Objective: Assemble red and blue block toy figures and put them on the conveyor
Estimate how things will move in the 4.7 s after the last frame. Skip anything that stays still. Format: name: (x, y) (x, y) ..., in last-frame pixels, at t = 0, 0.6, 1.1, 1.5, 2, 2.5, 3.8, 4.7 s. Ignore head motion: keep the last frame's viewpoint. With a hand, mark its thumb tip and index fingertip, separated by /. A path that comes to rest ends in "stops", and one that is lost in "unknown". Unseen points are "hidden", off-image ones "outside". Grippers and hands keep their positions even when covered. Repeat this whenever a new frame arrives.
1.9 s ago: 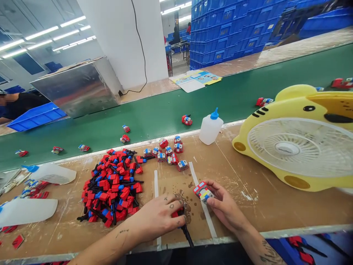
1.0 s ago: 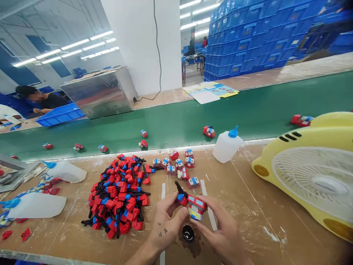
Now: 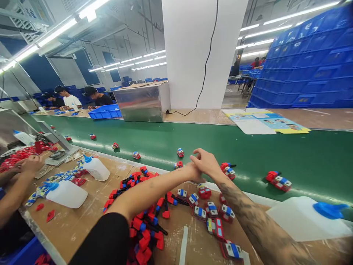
red and blue toy part with black rod: hidden (166, 210) outside outside outside outside outside (214, 163)
red, white and blue toy body: (179, 166) (199, 195) outside outside outside outside outside hidden
red, white and blue toy body: (180, 152) (180, 152) (180, 152) (180, 152) (180, 152) (180, 152) (180, 152) (234, 161)
left hand: (206, 175)/(204, 170) (167, 220)/(167, 218) (171, 232)/(174, 220) outside/(190, 263) (172, 255)/(176, 245) (178, 260)/(180, 256) outside (218, 169)/(213, 162)
right hand: (192, 158)/(193, 156) (196, 202)/(195, 179) outside outside outside outside outside (230, 157)/(233, 156)

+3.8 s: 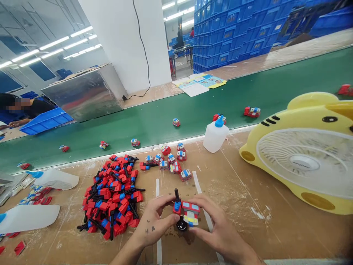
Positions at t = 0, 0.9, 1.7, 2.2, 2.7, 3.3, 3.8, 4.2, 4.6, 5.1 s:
red and blue toy part with black rod: (177, 205) (160, 125) (193, 122) stops
red, white and blue toy body: (191, 213) hidden (194, 125) stops
red and blue toy part with black rod: hidden hidden (133, 176) (181, 247) (179, 223) (157, 158) (155, 130) (159, 131) stops
red, white and blue toy body: (176, 122) (180, 119) (190, 197) (213, 217) (203, 218) (168, 162) (164, 145) (161, 135) stops
red, white and blue toy body: (135, 142) (135, 142) (135, 142) (135, 142) (135, 142) (135, 142) (169, 133) (188, 141) (199, 194) (204, 208)
left hand: (179, 215)/(179, 199) (171, 130)/(168, 126) (141, 177)/(143, 175) (178, 237)/(186, 238) (179, 228)/(181, 213) (175, 163)/(165, 151) (160, 132)/(157, 130) (149, 152)/(148, 145) (149, 201)/(149, 193) (144, 196)/(149, 190)
right hand: (192, 227)/(188, 203) (178, 118)/(180, 116) (203, 193)/(191, 179) (211, 229)/(208, 204) (201, 232)/(201, 207) (172, 171)/(169, 160) (165, 133)/(166, 131) (186, 146)/(183, 140) (207, 191)/(197, 183) (211, 208)/(202, 192)

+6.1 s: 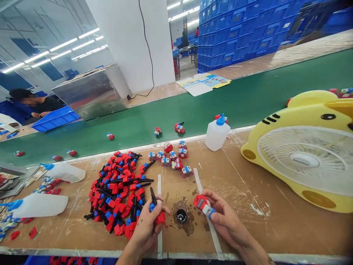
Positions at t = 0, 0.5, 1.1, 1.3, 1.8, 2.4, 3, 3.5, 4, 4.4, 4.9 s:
red and blue toy part with black rod: (157, 211) (178, 226) (185, 224) (185, 225) (179, 195) (150, 128) (166, 125) (191, 121) stops
red, white and blue toy body: (204, 206) (211, 211) (216, 203) (214, 203) (196, 197) (155, 132) (167, 129) (193, 123) stops
red and blue toy part with black rod: hidden hidden hidden hidden hidden hidden hidden (144, 169) (145, 185) (176, 223) (186, 227)
red, white and blue toy body: (158, 132) (158, 132) (158, 132) (158, 132) (158, 132) (158, 132) (178, 136) (201, 201) (214, 213) (217, 211) (217, 209)
left hand: (161, 204)/(161, 201) (178, 236)/(183, 219) (182, 228)/(189, 227) (184, 231)/(186, 230) (180, 206)/(179, 190) (165, 136)/(159, 132) (171, 131)/(168, 128) (148, 169)/(146, 168) (145, 186)/(153, 182) (171, 223)/(182, 223) (183, 229)/(189, 229)
right hand: (214, 216)/(201, 194) (220, 225)/(207, 199) (221, 219)/(212, 196) (216, 219)/(211, 197) (201, 213)/(198, 190) (171, 140)/(169, 131) (181, 147)/(182, 138) (209, 206)/(203, 186) (218, 223)/(214, 199) (220, 223)/(216, 200) (216, 224)/(213, 202)

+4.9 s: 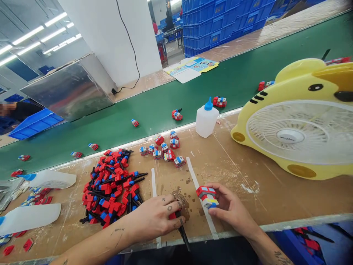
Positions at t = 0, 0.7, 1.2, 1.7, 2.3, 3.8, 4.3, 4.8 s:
red and blue toy part with black rod: (178, 220) (164, 171) hidden hidden (185, 109) stops
red, white and blue toy body: (207, 197) (176, 176) hidden hidden (186, 111) stops
red and blue toy part with black rod: hidden hidden hidden hidden (142, 170) (167, 201) (163, 175) (171, 114)
red, white and blue toy body: (135, 122) (135, 122) (135, 122) (144, 120) (175, 154) (195, 194) (177, 182) (177, 143)
left hand: (177, 220)/(184, 218) (175, 186)/(172, 167) unknown
right hand: (209, 210)/(205, 189) (176, 185)/(171, 169) (153, 112)/(153, 105) (141, 121)/(143, 119) (176, 158)/(172, 146) (199, 208)/(194, 183) (174, 191)/(169, 175) (177, 151)/(180, 135)

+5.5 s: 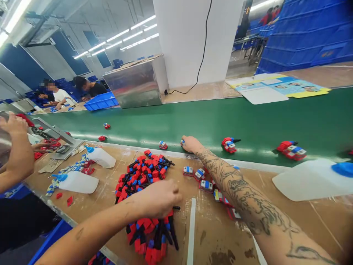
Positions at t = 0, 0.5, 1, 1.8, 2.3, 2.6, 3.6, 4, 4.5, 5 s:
red, white and blue toy body: (184, 143) (222, 167) outside outside outside (237, 224) (251, 148) stops
red and blue toy part with black rod: hidden (182, 207) (185, 234) outside outside (243, 213) (329, 161) stops
red and blue toy part with black rod: hidden (180, 179) (180, 179) (180, 179) (180, 179) (180, 179) (180, 179) (173, 172) (194, 244) outside
red, white and blue toy body: (163, 145) (163, 145) (163, 145) (163, 145) (163, 145) (163, 145) (205, 146) (217, 171) outside outside
left hand: (175, 202)/(177, 203) (171, 202)/(183, 206) (173, 215)/(182, 215) outside outside/(246, 255) (255, 244)/(236, 201) (179, 155)/(175, 153) (179, 180)/(181, 176) (193, 253)/(208, 251) outside
right hand: (180, 144)/(181, 141) (220, 173)/(217, 160) outside outside outside (260, 248)/(263, 228) (200, 146)/(200, 142) (209, 168)/(207, 159) outside/(272, 253) outside

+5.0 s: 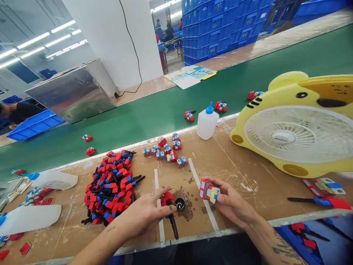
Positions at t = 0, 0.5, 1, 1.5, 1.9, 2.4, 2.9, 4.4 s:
white glue bottle with blue nozzle: (207, 123) (207, 123) (207, 123) (207, 123) (207, 123) (214, 179) (217, 194) (209, 133)
red and blue toy part with black rod: (168, 202) (179, 211) (167, 195) (156, 155) (160, 116) (165, 122) (162, 125) (162, 125)
red, white and blue toy body: (210, 191) (207, 191) (187, 196) (164, 164) (165, 139) (166, 125) (164, 127) (164, 127)
left hand: (162, 208)/(175, 207) (181, 217)/(185, 216) (170, 203)/(171, 190) (175, 166)/(160, 150) (166, 123)/(162, 118) (170, 129)/(164, 120) (125, 213)/(128, 209) (135, 215)/(140, 204)
right hand: (218, 197)/(204, 179) (213, 200)/(202, 182) (189, 209)/(186, 187) (171, 170)/(164, 156) (200, 125)/(214, 116) (214, 185)/(202, 171) (220, 203)/(208, 192) (203, 135)/(210, 125)

